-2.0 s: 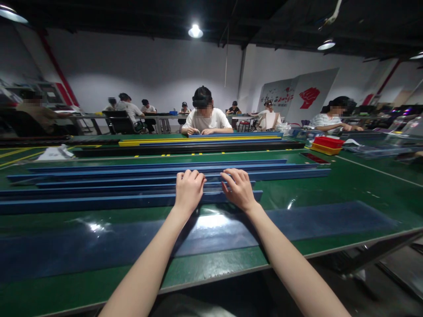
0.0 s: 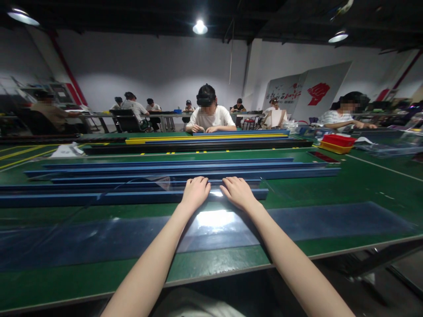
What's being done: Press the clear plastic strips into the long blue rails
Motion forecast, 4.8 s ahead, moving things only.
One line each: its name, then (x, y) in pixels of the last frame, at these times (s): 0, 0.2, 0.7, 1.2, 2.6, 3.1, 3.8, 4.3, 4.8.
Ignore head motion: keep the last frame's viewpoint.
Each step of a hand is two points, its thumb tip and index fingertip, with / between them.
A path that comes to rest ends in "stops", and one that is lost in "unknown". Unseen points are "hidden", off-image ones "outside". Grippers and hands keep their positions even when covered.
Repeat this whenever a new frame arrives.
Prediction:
left hand: (209, 183)/(209, 181) (210, 183)/(209, 180) (210, 184)/(210, 182) (211, 185)/(213, 180) (212, 185)/(213, 182) (213, 186)/(214, 182) (208, 181)/(203, 185) (222, 191)/(221, 185) (214, 181)/(210, 186)
right hand: (221, 187)/(223, 184) (225, 185)/(227, 183) (244, 179)/(246, 183) (225, 184)/(226, 184) (247, 180)/(248, 183) (231, 183)/(232, 184) (243, 179)/(243, 183) (234, 184)/(229, 181) (249, 179)/(245, 178)

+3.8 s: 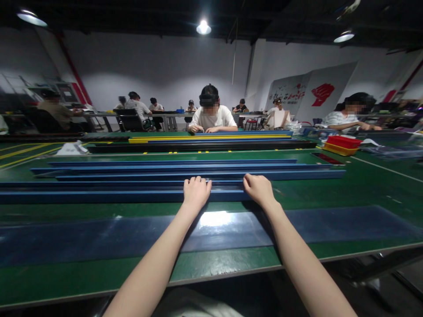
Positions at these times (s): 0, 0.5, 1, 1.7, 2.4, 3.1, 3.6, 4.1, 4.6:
left hand: (210, 181)/(205, 184) (224, 191)/(224, 185) (217, 181)/(212, 186) (219, 184)/(215, 187) (219, 187)/(217, 184) (213, 185)/(217, 184) (225, 190)/(223, 185) (219, 182)/(212, 186) (224, 189)/(222, 186)
right hand: (245, 179)/(246, 183) (237, 184)/(231, 182) (252, 179)/(247, 178) (246, 180)/(245, 182) (247, 179)/(245, 181) (242, 180)/(241, 181) (240, 179)/(239, 182) (248, 178)/(248, 181) (236, 182)/(235, 183)

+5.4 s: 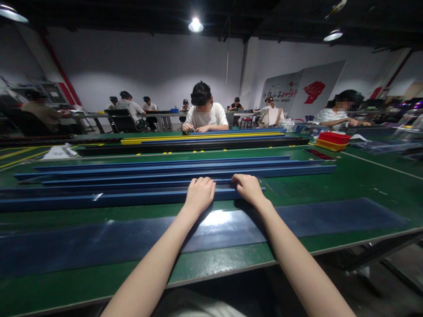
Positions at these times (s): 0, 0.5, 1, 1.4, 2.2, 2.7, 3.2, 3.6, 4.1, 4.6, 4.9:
left hand: (215, 184)/(213, 185) (219, 186)/(216, 184) (211, 181)/(206, 187) (221, 190)/(219, 184) (213, 181)/(206, 187) (220, 190)/(219, 184) (215, 183)/(209, 188) (216, 185)/(211, 185) (217, 185)/(212, 184) (215, 184)/(208, 187) (217, 186)/(214, 187)
right hand: (239, 183)/(231, 182) (241, 181)/(234, 180) (246, 180)/(241, 179) (235, 183)/(229, 180) (245, 180)/(240, 179) (235, 184)/(230, 182) (244, 179)/(240, 178) (237, 182)/(233, 180) (237, 182)/(231, 181) (238, 182)/(234, 182) (244, 179)/(239, 180)

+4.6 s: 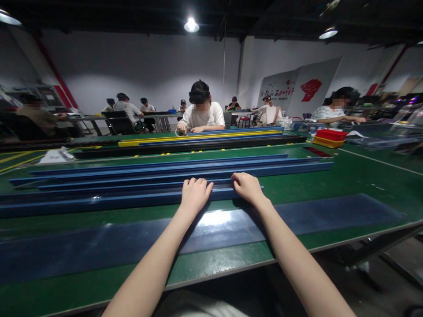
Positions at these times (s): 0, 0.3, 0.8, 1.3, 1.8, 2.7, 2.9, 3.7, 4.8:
clear plastic strip: (142, 194) (145, 193) (151, 191) (154, 191) (154, 193) stops
long blue rail: (132, 203) (132, 203) (146, 199) (152, 197) (152, 200) stops
left hand: (213, 184)/(206, 187) (216, 186)/(212, 187) (230, 187)/(224, 188) (242, 192)/(239, 190) (244, 196)/(239, 191) (245, 199)/(240, 193) stops
right hand: (236, 181)/(232, 181) (242, 178)/(237, 179) (254, 175)/(248, 176) (261, 176)/(261, 188) (263, 185)/(265, 191) (269, 184)/(271, 196) (268, 184)/(271, 194) (260, 179)/(261, 192) (257, 182)/(262, 191)

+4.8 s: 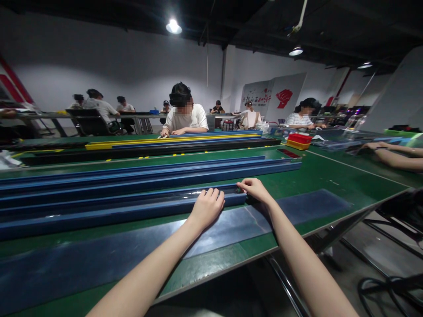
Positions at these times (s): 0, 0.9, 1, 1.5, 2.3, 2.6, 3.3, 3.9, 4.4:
right hand: (237, 184)/(241, 192) (239, 188)/(240, 193) (238, 189)/(240, 193) stops

